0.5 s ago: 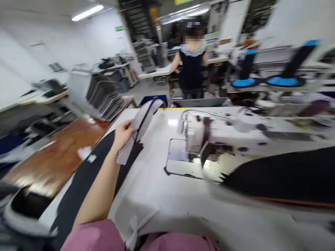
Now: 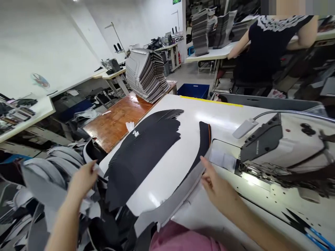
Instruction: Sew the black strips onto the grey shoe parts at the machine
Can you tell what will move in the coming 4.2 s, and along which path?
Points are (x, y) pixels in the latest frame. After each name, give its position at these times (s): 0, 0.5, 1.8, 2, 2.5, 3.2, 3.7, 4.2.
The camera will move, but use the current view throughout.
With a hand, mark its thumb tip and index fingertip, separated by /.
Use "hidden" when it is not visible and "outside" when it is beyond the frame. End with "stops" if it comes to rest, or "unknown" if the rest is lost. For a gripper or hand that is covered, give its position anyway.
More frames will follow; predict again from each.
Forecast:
grey and black sewn shoe part: (128, 155) (65, 187) hidden hidden hidden hidden hidden hidden
grey and black shoe part with orange piping: (186, 185) (187, 178) (215, 226) (219, 230) (218, 230) (216, 227) (211, 223) (214, 214)
black fabric strip: hidden (153, 157) (187, 141) (187, 141) (187, 140) (195, 144) (196, 152) (197, 159)
right hand: (203, 178)/(199, 159) (207, 146)/(205, 147) (239, 193)/(228, 187) (248, 195)/(233, 188) (250, 196)/(235, 188) (241, 194)/(235, 183) (235, 198)/(231, 185) (233, 199)/(230, 187)

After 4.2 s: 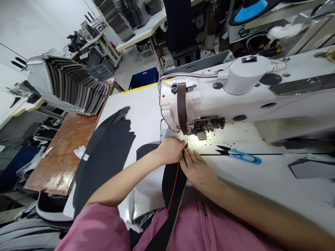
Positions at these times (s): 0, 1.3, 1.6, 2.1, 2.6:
grey and black shoe part with orange piping: (174, 185) (185, 151) (183, 156) (156, 87) (151, 90)
black fabric strip: (147, 150) (184, 149) hidden hidden hidden
left hand: (180, 150)/(182, 146) (179, 154)/(185, 147) (180, 152)/(185, 147) (180, 144)/(183, 145) (177, 136)/(179, 138)
right hand: (185, 163)/(181, 155) (187, 164)/(183, 155) (186, 162)/(183, 154) (184, 159)/(181, 150) (180, 157)/(178, 144)

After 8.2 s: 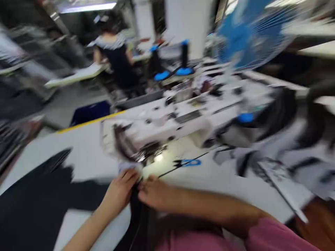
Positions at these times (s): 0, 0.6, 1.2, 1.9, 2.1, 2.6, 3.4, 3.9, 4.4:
grey and black shoe part with orange piping: (139, 223) outside (140, 234) (144, 229) (145, 227) (143, 226) (143, 226) (142, 217) (144, 197)
black fabric strip: (84, 195) (67, 206) (72, 193) (73, 192) (77, 190) (84, 188) (99, 204) (97, 209) (124, 216)
left hand: (146, 174)/(154, 167) (132, 191)/(139, 180) (136, 176)/(143, 170) (135, 175)/(139, 174) (135, 177)/(140, 174) (138, 179)/(140, 174) (140, 183)/(143, 173) (139, 185)/(142, 178) (139, 189)/(144, 177)
right hand: (145, 197)/(145, 193) (145, 200)/(142, 203) (152, 184)/(143, 184) (153, 191)/(146, 189) (154, 192)/(147, 189) (149, 194)/(140, 185) (149, 208)/(142, 200) (149, 208)/(142, 202) (152, 199)/(144, 192)

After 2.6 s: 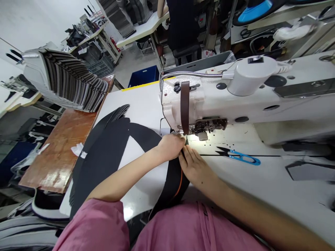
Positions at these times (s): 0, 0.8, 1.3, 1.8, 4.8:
grey and black shoe part with orange piping: (175, 183) (174, 182) (175, 175) (180, 162) hidden
black fabric strip: (139, 134) (146, 150) (145, 152) (162, 167) hidden
left hand: (178, 146)/(181, 142) (179, 150)/(183, 143) (179, 152)/(182, 147) (178, 154)/(184, 147) unknown
right hand: (186, 163)/(179, 152) (183, 173)/(178, 164) (183, 174)/(178, 166) (187, 169)/(181, 159) unknown

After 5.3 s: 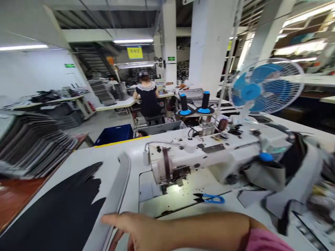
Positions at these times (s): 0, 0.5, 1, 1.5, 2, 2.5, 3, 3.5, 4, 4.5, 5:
grey and black shoe part with orange piping: (114, 202) outside outside outside outside outside outside outside outside outside outside
black fabric strip: hidden outside outside (77, 238) (89, 227) (96, 219) (98, 216) (98, 218) outside outside outside
right hand: outside/(101, 218) (139, 193)/(132, 196) (139, 191)/(138, 195) (162, 224)/(153, 226) (160, 224)/(158, 225) (166, 213)/(163, 216) (171, 211)/(166, 214) (172, 220)/(169, 221) (169, 212)/(162, 201) (167, 230)/(161, 218) (166, 225)/(162, 214)

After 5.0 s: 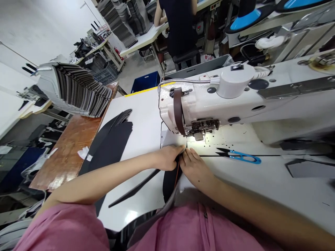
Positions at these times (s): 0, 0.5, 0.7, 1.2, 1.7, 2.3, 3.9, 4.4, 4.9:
grey and black shoe part with orange piping: (171, 183) (176, 178) (178, 175) (171, 140) (173, 139) (157, 89) (148, 85) (109, 133) (56, 198)
black fabric strip: (137, 188) (150, 180) (155, 177) (160, 152) hidden hidden hidden hidden hidden
grey and black shoe part with orange piping: hidden hidden hidden hidden hidden hidden hidden (253, 192) (139, 175)
left hand: (173, 162)/(185, 147) (177, 159)/(186, 145) (178, 159)/(185, 145) (180, 160)/(185, 152) (179, 157)/(185, 148) (180, 143)/(181, 145) unknown

